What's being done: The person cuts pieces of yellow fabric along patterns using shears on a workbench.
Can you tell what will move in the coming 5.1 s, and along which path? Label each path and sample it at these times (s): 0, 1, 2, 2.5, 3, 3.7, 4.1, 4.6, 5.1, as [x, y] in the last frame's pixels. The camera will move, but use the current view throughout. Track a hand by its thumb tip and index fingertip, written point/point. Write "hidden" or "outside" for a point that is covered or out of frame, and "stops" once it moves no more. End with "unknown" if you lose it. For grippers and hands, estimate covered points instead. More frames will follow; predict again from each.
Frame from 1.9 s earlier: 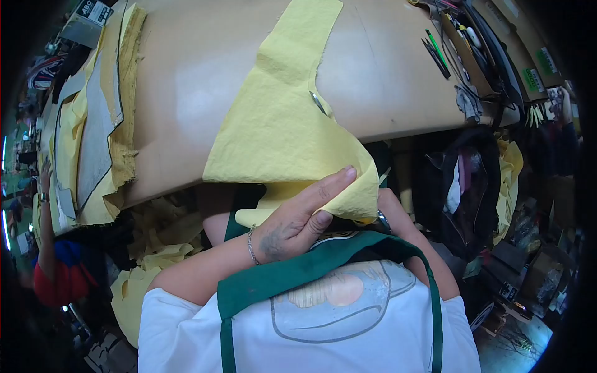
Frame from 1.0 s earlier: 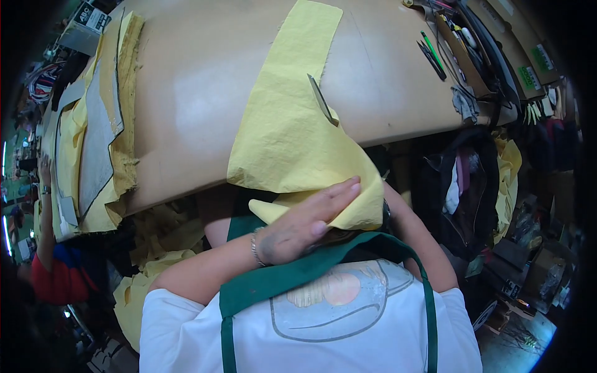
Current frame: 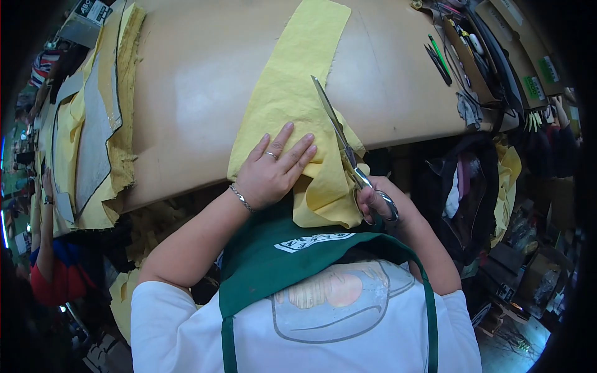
metal shears: [350, 154] [351, 157] [352, 161] [354, 161] [357, 165] [357, 163] [353, 152] [347, 135] [349, 133]
yellow fabric piece: [294, 117] [296, 127] [298, 132] [298, 131] [301, 134] [305, 136] [308, 136] [314, 140] [317, 142]
left hand: [294, 167]/[313, 148] [298, 192]/[307, 177] [295, 193]/[306, 178] [298, 196]/[314, 178] [302, 197]/[319, 179] [303, 198]/[322, 182] [303, 198]/[327, 178] [317, 202]/[335, 187] [315, 200]/[341, 175]
right hand: [366, 192]/[361, 205] [371, 193]/[364, 204] [371, 197]/[362, 206] [364, 204]/[359, 209] [363, 212]/[364, 214] [371, 211]/[362, 212] [367, 216]/[365, 216] [367, 218]/[366, 215] [365, 218]/[371, 218]

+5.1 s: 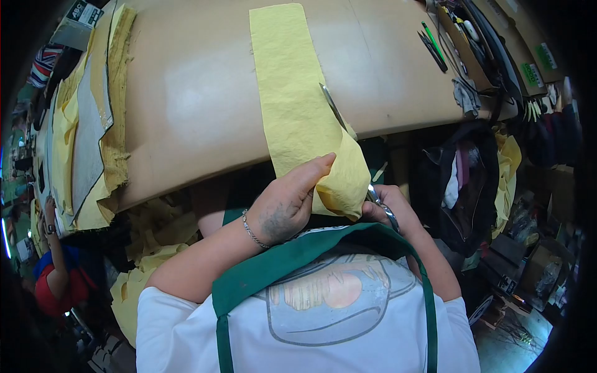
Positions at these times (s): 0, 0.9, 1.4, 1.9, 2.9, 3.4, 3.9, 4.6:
metal shears: [340, 121] [343, 115] [340, 115] [348, 132] [343, 116] [345, 122] [351, 136] [351, 138]
yellow fabric piece: [306, 131] [308, 131] [304, 131] [305, 133] [309, 134] [311, 135] [310, 143] [308, 143]
left hand: [305, 190]/[332, 164] [320, 197]/[345, 165] [323, 203]/[345, 170] [322, 204]/[343, 171] unknown
right hand: [359, 209]/[366, 209] [354, 204]/[359, 204] [353, 190]/[352, 189] [357, 194]/[358, 190] [359, 200]/[355, 192] [361, 199]/[355, 194] [351, 191]/[350, 184] [353, 191]/[349, 187]

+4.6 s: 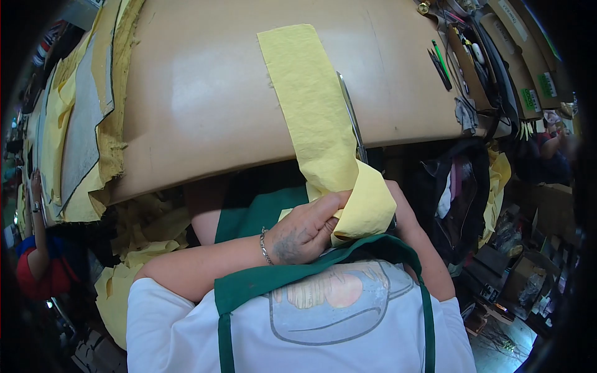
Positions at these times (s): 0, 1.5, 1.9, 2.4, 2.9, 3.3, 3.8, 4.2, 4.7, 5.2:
metal shears: [360, 146] [360, 146] [375, 145] [376, 117] [355, 128] [358, 132] [366, 187] [370, 174] [367, 166] [368, 175]
yellow fabric piece: [326, 149] [327, 157] [325, 158] [301, 165] [175, 113] [190, 105] [223, 109] [235, 113] stops
left hand: [336, 221]/[357, 198] [336, 236]/[358, 210] [336, 236]/[354, 211] [265, 217]/[266, 212] [167, 186]/[184, 140] [270, 94]/[266, 60] [289, 113]/[292, 88] [300, 133]/[304, 104] [300, 138]/[306, 109] [301, 137]/[305, 109]
right hand: [359, 198]/[355, 194] [355, 177]/[353, 190] [380, 166]/[373, 194] [366, 164]/[400, 159] [338, 169]/[373, 174] [344, 172]/[372, 179] [381, 231]/[374, 234] [379, 211]/[374, 222] [373, 206]/[371, 215] [363, 212]/[374, 223]

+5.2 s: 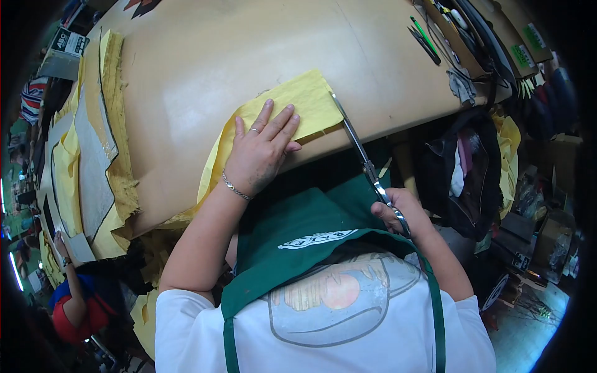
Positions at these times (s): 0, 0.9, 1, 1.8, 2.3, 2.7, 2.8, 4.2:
metal shears: [369, 170] [363, 157] [364, 157] [359, 144] [358, 144] [353, 132] [353, 132] hidden
right hand: [368, 209]/[384, 216] [365, 192]/[378, 205] [363, 194]/[379, 206] [356, 178]/[372, 192] [363, 181]/[374, 192] [361, 162]/[371, 180] [359, 162]/[372, 179] unknown

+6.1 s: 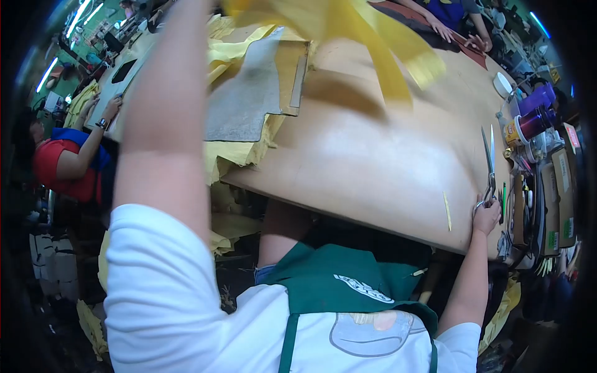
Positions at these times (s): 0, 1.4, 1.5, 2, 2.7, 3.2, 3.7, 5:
metal shears: [492, 180] [498, 177] [498, 176] [497, 175] [493, 181] [448, 220] [491, 277] [494, 180]
yellow fabric piece: [322, 19] [210, 96] stops
yellow fabric piece: hidden [144, 277] [144, 277] [146, 277] [60, 171] [436, 125] [446, 148] [435, 179]
thin yellow fabric scrap: [448, 213] [448, 213] [448, 213] [448, 213] [448, 213] [448, 213] [449, 241] hidden
left hand: outside [167, 271]/[153, 267] [166, 266]/[153, 261] [160, 261]/[159, 260] [74, 97]/[74, 98] [439, 135]/[437, 121] [418, 190]/[427, 171] [403, 182]/[406, 150]
right hand: [481, 196]/[490, 202] [483, 192]/[494, 201] [484, 192]/[494, 202] [484, 191]/[492, 201] [481, 196]/[489, 203] [442, 238]/[454, 227] [466, 286]/[472, 277] [487, 200]/[493, 202]

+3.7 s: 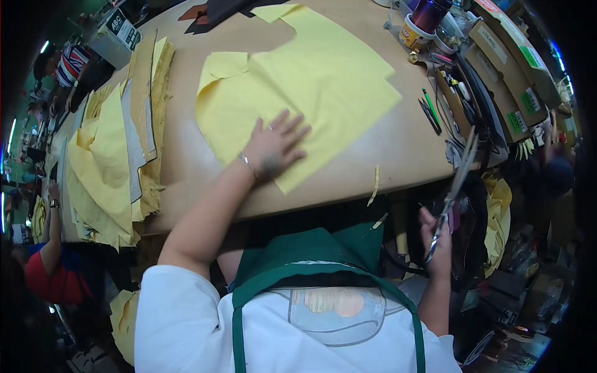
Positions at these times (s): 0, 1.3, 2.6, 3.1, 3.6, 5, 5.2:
metal shears: [449, 200] [406, 93] [332, 261] [305, 242] [301, 242] [295, 232] [288, 223]
yellow fabric piece: [298, 98] [301, 137] [305, 155] [312, 161] [313, 160] [306, 159] [301, 155]
left hand: [303, 154]/[306, 129] [281, 156]/[271, 122] [268, 215]/[271, 202] [275, 199]/[278, 205] [278, 200]/[277, 207] [279, 204]/[276, 213] [278, 205]/[276, 213]
right hand: [420, 224]/[425, 210] [408, 117]/[416, 116] [346, 284]/[345, 291] [308, 272]/[318, 276] [308, 270]/[317, 276] [293, 259]/[311, 269] [287, 249]/[306, 260]

